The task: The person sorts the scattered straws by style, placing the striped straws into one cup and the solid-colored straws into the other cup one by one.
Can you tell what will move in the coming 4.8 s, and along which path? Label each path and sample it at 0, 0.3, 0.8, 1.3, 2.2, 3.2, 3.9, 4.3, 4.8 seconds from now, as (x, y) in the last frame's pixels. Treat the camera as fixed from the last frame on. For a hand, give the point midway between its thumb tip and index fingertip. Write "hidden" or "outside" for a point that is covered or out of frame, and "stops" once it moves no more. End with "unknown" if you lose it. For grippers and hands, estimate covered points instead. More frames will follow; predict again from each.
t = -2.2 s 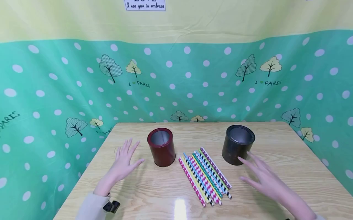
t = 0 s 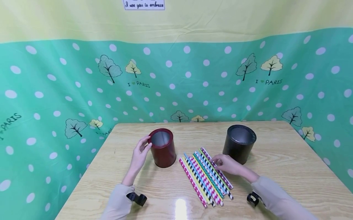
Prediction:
purple polka-dot straw: (217, 167) (216, 168) (216, 168) (215, 168) (207, 158) (188, 133) (182, 121) (179, 124) (164, 143)
right hand: (211, 166) (211, 166) (210, 166) (208, 166) (204, 156) (187, 132) (179, 121) (176, 124) (175, 126)

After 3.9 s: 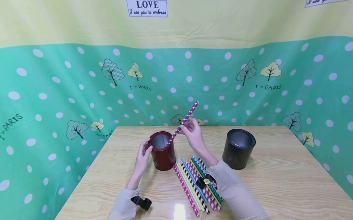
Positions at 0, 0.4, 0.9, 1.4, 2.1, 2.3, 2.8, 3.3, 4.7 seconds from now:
purple polka-dot straw: (183, 123) (179, 126) (164, 145) stops
black-and-white striped straw: (201, 162) (201, 162) (201, 162) (201, 162) (201, 162) (201, 162) (201, 162) (211, 172) (215, 173)
right hand: (180, 124) (176, 126) (176, 129) (185, 142) (196, 156) (197, 159) (201, 166) (203, 169) (205, 170)

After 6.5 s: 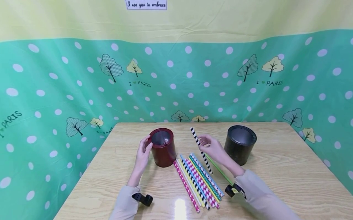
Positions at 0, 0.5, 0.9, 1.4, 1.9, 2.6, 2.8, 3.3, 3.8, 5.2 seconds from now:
black-and-white striped straw: (202, 152) (196, 144) (190, 136) (182, 127) (176, 130) (169, 139) stops
right hand: (197, 143) (193, 137) (190, 131) (185, 123) (178, 126) (184, 140) (186, 145) (191, 154) (194, 160) (196, 166)

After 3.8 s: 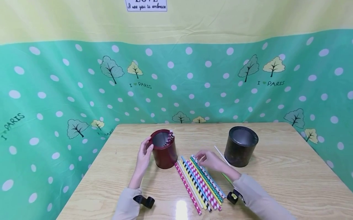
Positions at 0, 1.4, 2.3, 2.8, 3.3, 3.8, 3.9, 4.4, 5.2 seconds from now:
white straw with red hearts: (208, 176) (209, 177) (210, 177) (208, 170) (204, 162) (198, 154) (197, 153) (191, 145) (186, 132)
right hand: (195, 162) (197, 168) (198, 167) (199, 160) (199, 151) (195, 145) (194, 143) (191, 137) (189, 126)

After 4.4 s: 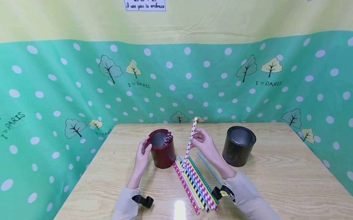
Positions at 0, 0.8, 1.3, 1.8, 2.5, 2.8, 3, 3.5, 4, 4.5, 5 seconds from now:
white straw with red hearts: (190, 144) (184, 132) (181, 128) (174, 131) (165, 142) stops
right hand: (190, 136) (187, 126) (183, 125) (176, 127) (183, 143) (187, 153) (189, 158) (192, 168) (194, 171) stops

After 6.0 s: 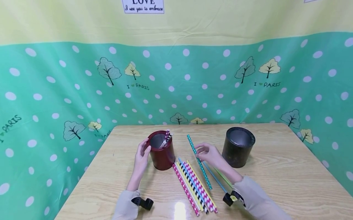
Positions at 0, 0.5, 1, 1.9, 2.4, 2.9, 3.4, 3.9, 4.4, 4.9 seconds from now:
green patterned straw: (200, 163) (193, 152) (191, 142) (180, 129) (174, 129) (166, 139) (157, 146) stops
right hand: (193, 153) (190, 143) (190, 136) (182, 126) (174, 129) (172, 129) (179, 140) (183, 152) (187, 161) (189, 167)

